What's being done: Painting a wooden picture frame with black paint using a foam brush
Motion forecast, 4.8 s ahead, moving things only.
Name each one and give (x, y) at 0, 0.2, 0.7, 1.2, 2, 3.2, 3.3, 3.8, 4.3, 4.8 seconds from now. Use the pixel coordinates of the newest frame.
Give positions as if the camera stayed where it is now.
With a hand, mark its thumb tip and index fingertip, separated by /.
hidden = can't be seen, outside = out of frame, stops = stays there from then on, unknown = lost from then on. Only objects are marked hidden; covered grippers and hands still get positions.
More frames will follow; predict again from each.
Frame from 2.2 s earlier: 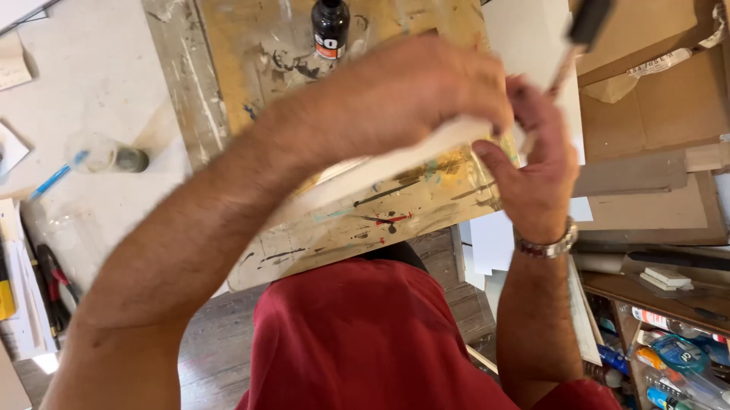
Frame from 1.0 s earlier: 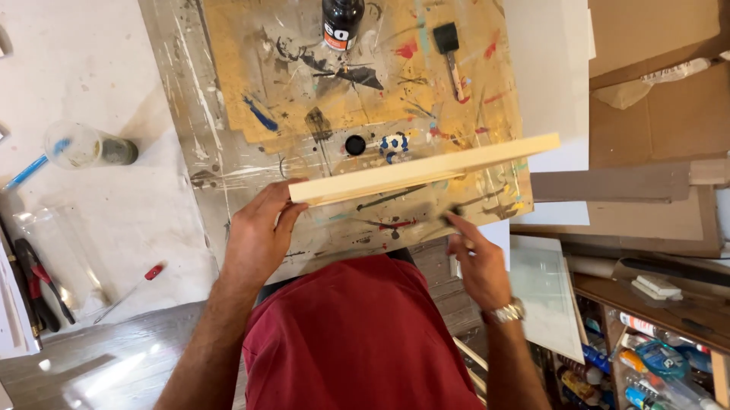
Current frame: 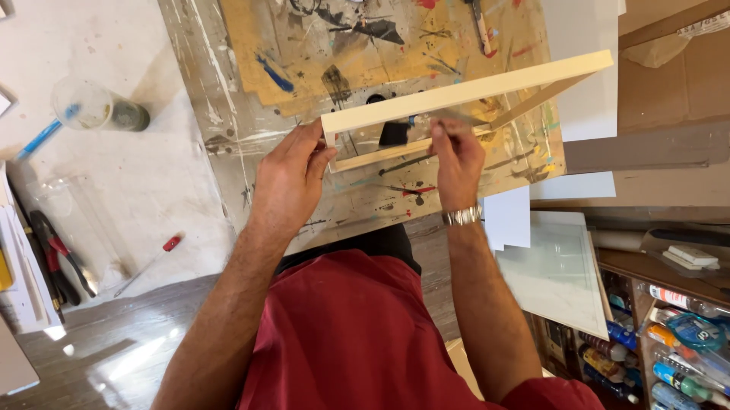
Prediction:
light wooden picture frame: (443, 116) (445, 117) (450, 116) (459, 117) (465, 114) (459, 113) (462, 113) (473, 119) (470, 121) (467, 127)
black foam brush with wooden handle: (420, 132) (402, 163) (393, 161) (393, 162) (386, 169) (496, 152) (501, 148) (484, 153) (493, 150) hidden
left hand: (331, 148)/(326, 121) (333, 148)/(329, 120) (337, 150)/(332, 122) (342, 156)/(341, 127) (347, 151)/(345, 122) (340, 148)/(337, 118) (342, 151)/(340, 120) (350, 154)/(350, 124) (346, 157)/(347, 129) (347, 161)/(346, 134)
right hand: (438, 128)/(434, 132) (413, 158)/(410, 156) (404, 157)/(400, 156) (397, 156)/(397, 154) (391, 174)/(388, 174) (490, 166)/(492, 156) (494, 158)/(496, 148) (481, 155)/(478, 150) (494, 148)/(488, 144) (409, 169)/(408, 166)

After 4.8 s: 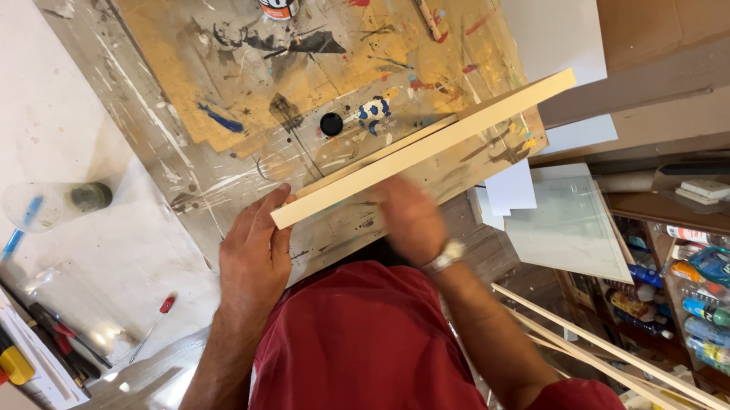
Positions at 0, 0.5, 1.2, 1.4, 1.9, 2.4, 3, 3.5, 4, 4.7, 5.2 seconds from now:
light wooden picture frame: (411, 150) (412, 148) (412, 149) (412, 149) (412, 149) (412, 148) (406, 143) (407, 144) (406, 146) (409, 149) (429, 124)
black foam brush with wooden handle: hidden hidden hidden (349, 198) (351, 193) (355, 189) (347, 198) (465, 133) (414, 150) (345, 139) (440, 194)
left hand: (293, 215)/(285, 189) (294, 216)/(286, 190) (293, 216)/(285, 188) (293, 216)/(283, 186) (293, 217)/(284, 189) (293, 218)/(284, 191) (295, 219)/(284, 191) (296, 219)/(283, 188) (293, 217)/(265, 183) (319, 219)/(302, 185) (399, 134)/(397, 118)
right hand: (373, 189)/(372, 185) (400, 182)/(398, 174) (392, 181)/(386, 176) (345, 202)/(345, 197) (360, 184)/(359, 193) (364, 180)/(363, 193) (354, 188)/(350, 194) (473, 134)/(469, 131) (415, 153)/(411, 148) (351, 167)/(352, 166) (452, 212)/(440, 206)

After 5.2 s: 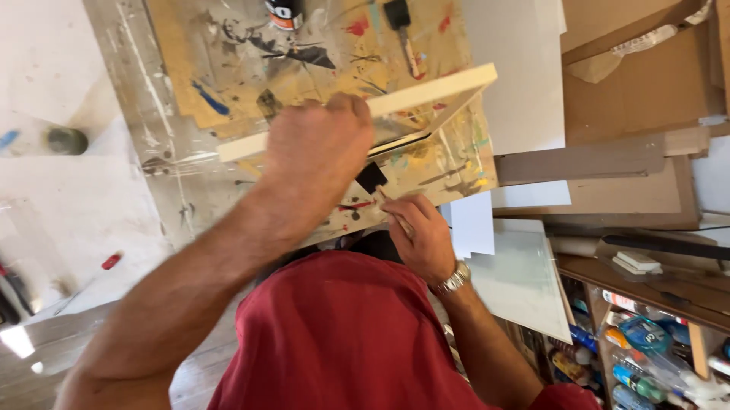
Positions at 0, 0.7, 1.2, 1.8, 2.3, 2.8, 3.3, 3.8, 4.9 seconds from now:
light wooden picture frame: (371, 123) (375, 142) (387, 147) (400, 145) (400, 158) (399, 161) (397, 156) (396, 146) (397, 161)
black foam brush with wooden handle: (383, 197) (359, 195) (330, 181) (407, 172) (387, 182) (368, 191) (350, 200) (309, 131) (403, 190)
left hand: (344, 125)/(345, 112) (282, 179)/(279, 165) (282, 180)/(279, 166) (286, 184)/(283, 170) (280, 185)/(286, 175) (273, 185)/(285, 177) (278, 186)/(282, 174) (285, 190)/(275, 164) (279, 188)/(284, 176)
right hand: (391, 216)/(381, 207) (380, 190)/(372, 187) (339, 174)/(337, 173) (408, 172)/(406, 170) (390, 184)/(388, 177) (342, 201)/(342, 198) (356, 190)/(354, 197) (310, 154)/(300, 149) (399, 185)/(399, 182)

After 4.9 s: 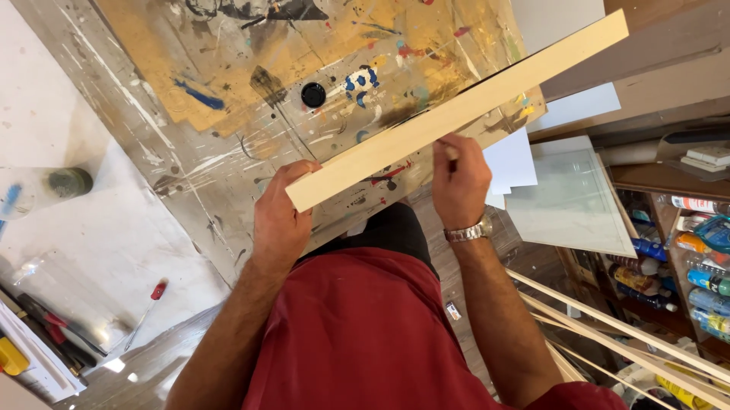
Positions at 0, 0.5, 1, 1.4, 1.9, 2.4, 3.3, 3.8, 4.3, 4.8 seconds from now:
light wooden picture frame: (439, 118) (437, 119) (433, 112) (437, 114) (457, 137) (472, 94) (374, 95) (380, 96) (396, 108) (396, 108)
black foam brush with wooden handle: (447, 149) (384, 172) (442, 141) (433, 142) (449, 196) (500, 227) (334, 110) (343, 105) (337, 169) (327, 168)
left hand: (310, 184)/(313, 168) (308, 185)/(311, 169) (313, 183)/(307, 163) (318, 185)/(312, 165) (340, 259)/(298, 86) outside/(428, 41) (271, 171)/(257, 150) (269, 173)/(259, 153) (278, 182)/(265, 165) (281, 184)/(269, 169)
right hand: (441, 143)/(441, 141) (382, 168)/(381, 178) (433, 141)/(434, 137) (433, 142)/(430, 135) (454, 206)/(451, 197) (509, 239)/(509, 233) (340, 118)/(337, 109) (347, 116)/(349, 107) (341, 160)/(346, 165) (326, 160)/(334, 162)

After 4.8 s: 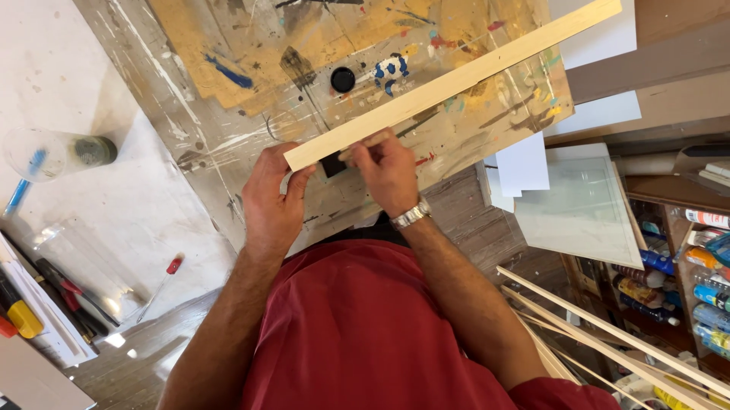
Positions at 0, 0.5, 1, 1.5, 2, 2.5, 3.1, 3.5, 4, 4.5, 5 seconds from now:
light wooden picture frame: (433, 93) (432, 92) (426, 90) (436, 94) (438, 99) (439, 94) (435, 92) (435, 90) (436, 86) (404, 58) (446, 16)
black foam brush with wooden handle: (354, 151) (375, 143) (474, 132) (443, 132) (424, 142) (434, 126) (459, 112) (415, 137) (388, 164) (454, 198) (523, 201)
left hand: (311, 163)/(301, 147) (312, 162)/(301, 145) (312, 157)/(296, 148) (315, 165)/(307, 152) (312, 164)/(306, 151) (311, 163)/(305, 148) (313, 161)/(303, 145) (314, 161)/(303, 144) (333, 175)/(280, 118) (438, 8)/(399, 8) (350, 41)/(330, 14)
right hand: (353, 144)/(361, 147) (376, 132)/(382, 141) (465, 130)/(478, 138) (430, 136)/(435, 133) (422, 142)/(425, 135) (417, 120)/(428, 121) (446, 106)/(452, 108) (401, 146)/(408, 131) (379, 172)/(391, 168) (453, 200)/(471, 207) (531, 216)/(553, 212)

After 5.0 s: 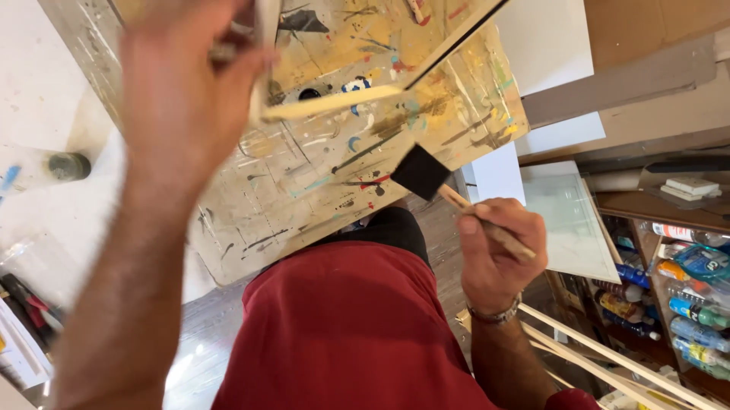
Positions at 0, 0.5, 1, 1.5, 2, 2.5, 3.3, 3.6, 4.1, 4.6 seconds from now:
light wooden picture frame: (371, 34) (373, 85) (368, 87) (369, 91) (377, 94) (393, 101) (413, 113) (411, 114) (412, 109) (358, 95)
black foam brush with wooden handle: (459, 202) (337, 113) (343, 138) (344, 143) (336, 149) (403, 141) (426, 137) (338, 166) (336, 173) (351, 175)
left hand: (286, 55)/(264, 31) (275, 151)/(263, 129) (272, 154)/(262, 132) (277, 155)/(266, 132) (281, 157)/(269, 138) (286, 162)/(276, 147) (283, 166)/(284, 147) (277, 165)/(284, 146) (282, 164)/(285, 146) (275, 161)/(266, 136)
right hand: (466, 216)/(485, 211) (334, 115)/(332, 107) (345, 140)/(348, 134) (349, 149)/(350, 140) (336, 156)/(333, 145) (411, 143)/(417, 143) (416, 131)/(427, 134) (344, 173)/(349, 174) (331, 179)/(343, 179) (345, 182)/(352, 179)

